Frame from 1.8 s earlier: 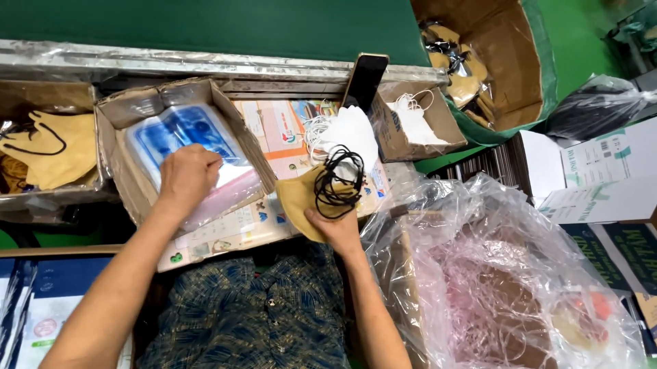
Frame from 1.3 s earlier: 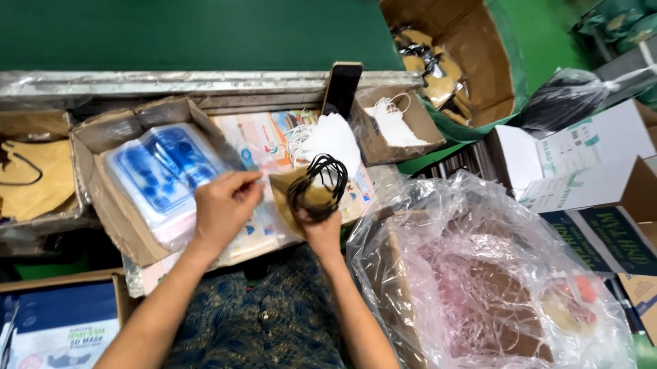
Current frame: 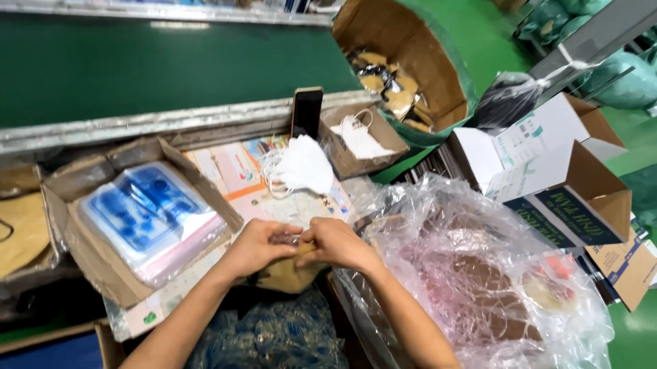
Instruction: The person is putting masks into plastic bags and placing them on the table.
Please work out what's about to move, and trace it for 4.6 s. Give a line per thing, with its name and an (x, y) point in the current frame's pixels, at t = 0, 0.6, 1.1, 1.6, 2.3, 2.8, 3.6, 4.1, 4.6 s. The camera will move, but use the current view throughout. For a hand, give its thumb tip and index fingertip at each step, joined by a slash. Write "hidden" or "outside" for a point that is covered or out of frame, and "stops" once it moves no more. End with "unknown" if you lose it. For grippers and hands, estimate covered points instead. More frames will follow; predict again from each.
stack of yellow masks with black loops: (287, 269) (308, 274) (311, 260) (308, 264) (313, 108) hidden hidden hidden hidden
clear plastic bag: (285, 264) (303, 267) (302, 258) (301, 260) (310, 102) hidden hidden hidden hidden
left hand: (292, 252)/(299, 231) (309, 252)/(312, 212) (307, 245)/(305, 207) (287, 229)/(298, 206) (170, 142)/(168, 136) (111, 136)/(102, 123) (108, 151)/(73, 130) (107, 151)/(73, 131) (103, 150)/(69, 131)
right hand: (301, 265)/(305, 247) (317, 214)/(316, 205) (453, 245)/(453, 233) (347, 233)/(334, 220) (339, 126)/(347, 121) (289, 155)/(289, 149) (244, 205)/(237, 205) stops

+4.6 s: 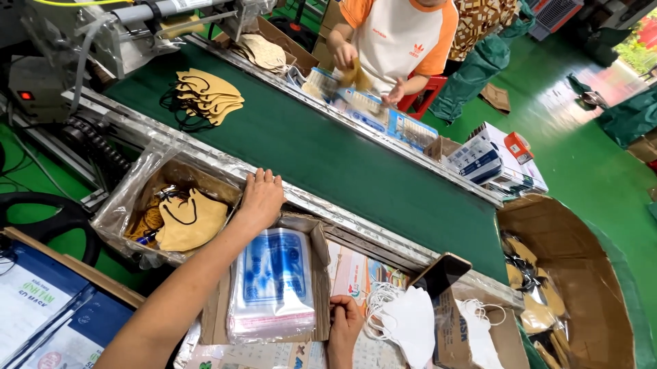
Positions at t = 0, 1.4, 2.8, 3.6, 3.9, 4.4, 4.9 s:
stack of yellow masks with black loops: (205, 98) (279, 117) outside outside outside outside outside
clear plastic bag: hidden hidden hidden (270, 284) (275, 297) outside outside
left hand: (282, 198)/(274, 175) (275, 135)/(274, 125) outside/(339, 351) (286, 307)/(285, 303) (308, 300)/(307, 296) outside/(351, 329) outside
right hand: (338, 305)/(332, 301) (354, 301)/(353, 296) outside/(358, 351) outside outside outside outside

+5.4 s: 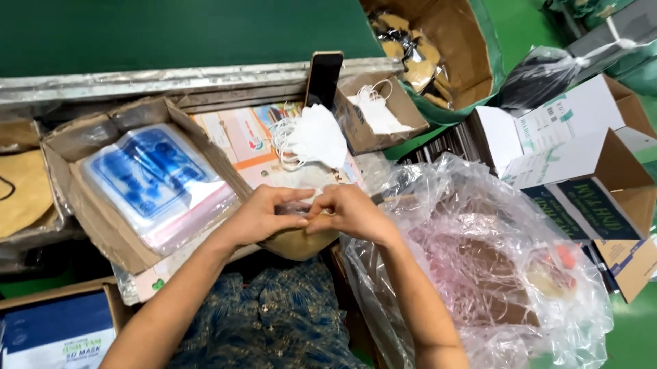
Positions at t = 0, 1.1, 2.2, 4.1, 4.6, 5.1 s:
stack of yellow masks with black loops: (300, 236) (315, 231) (312, 203) hidden hidden hidden
clear plastic bag: (298, 231) (305, 228) (309, 193) hidden hidden hidden
left hand: (302, 224)/(310, 197) (308, 214)/(308, 175) (266, 178)/(261, 161) unknown
right hand: (313, 233)/(314, 218) (468, 242)/(466, 233) (356, 175)/(373, 180) (268, 185)/(262, 184) (267, 191)/(261, 189) (268, 194)/(262, 193)

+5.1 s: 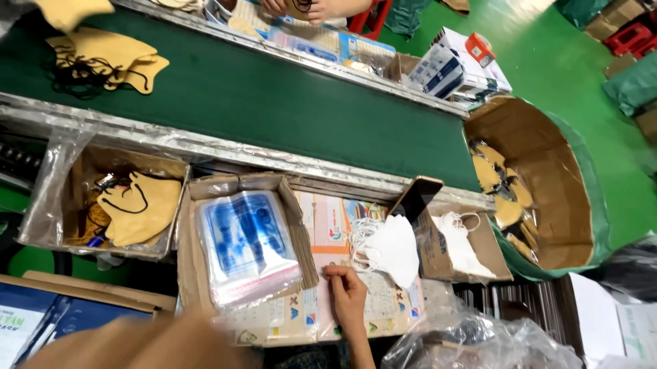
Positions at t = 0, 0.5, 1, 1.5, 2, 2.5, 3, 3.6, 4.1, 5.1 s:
stack of yellow masks with black loops: (105, 62) (105, 62) (105, 62) (214, 67) (328, 235) (382, 319) outside (374, 330) (356, 334) (360, 340)
right hand: (334, 274)/(329, 270) (335, 277)/(328, 274) (334, 277)/(328, 275) (338, 269)/(332, 266) (374, 244)/(387, 214) (426, 343)/(429, 327) outside/(406, 336) (385, 328)/(436, 304) (337, 329)/(340, 311) (338, 338)/(343, 324)

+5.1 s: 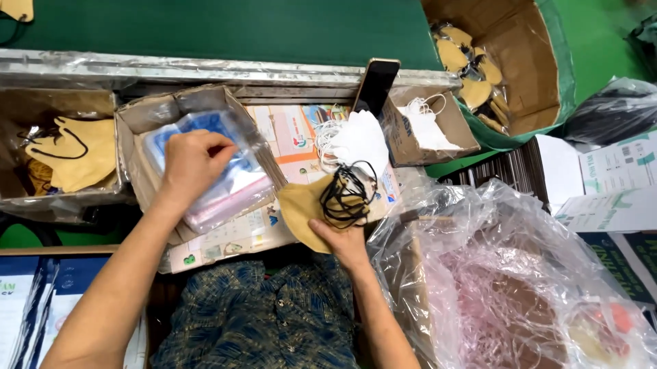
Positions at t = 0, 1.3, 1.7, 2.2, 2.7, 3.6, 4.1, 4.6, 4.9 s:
stack of yellow masks with black loops: (323, 208) (349, 206) (351, 225) (358, 248) (363, 247) (367, 260) (389, 166) hidden hidden
clear plastic bag: (210, 169) (346, 211) (347, 222) (354, 240) (355, 243) (362, 252) (385, 158) hidden hidden
white mask: hidden hidden hidden hidden hidden (440, 116) (440, 116) (417, 122) (423, 124)
left hand: (234, 150)/(232, 147) (347, 225)/(349, 186) (355, 221)/(365, 195) (364, 223)/(375, 183) (362, 229)/(370, 193) (339, 203)/(350, 205) (326, 142)/(324, 118) (274, 177)/(281, 161) (248, 183)/(255, 169)
right hand: (313, 222)/(317, 211) (362, 233)/(373, 217) (365, 229)/(369, 216) (387, 196)/(392, 183) (540, 261)/(541, 258) (422, 243)/(409, 231) (434, 160)/(452, 162) (414, 144)/(439, 131) (439, 133)/(449, 128)

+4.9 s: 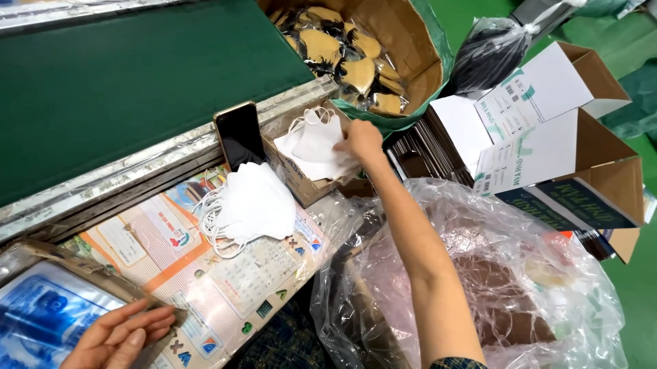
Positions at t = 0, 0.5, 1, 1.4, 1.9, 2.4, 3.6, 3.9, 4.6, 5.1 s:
white mask: (318, 144) (258, 186) (259, 213) (262, 200) stops
stack of yellow masks with black loops: hidden hidden outside outside (47, 308) (214, 329) outside (217, 352) outside outside
clear plastic bag: hidden hidden hidden hidden hidden hidden hidden (70, 367) (173, 350) (236, 353)
left hand: (137, 330)/(142, 304) (122, 337)/(129, 315) outside outside (60, 293)/(84, 258) outside/(186, 318) outside/(188, 359) (107, 349)/(105, 348) (175, 359)/(154, 331) outside/(217, 312)
right hand: (337, 148)/(345, 138) (298, 194)/(281, 179) (289, 230)/(264, 216) (265, 235)/(243, 229) (134, 287)/(118, 200) (256, 284)/(260, 256) outside/(204, 336) (234, 335)/(239, 324) (233, 336)/(228, 323) (286, 343)/(286, 322)

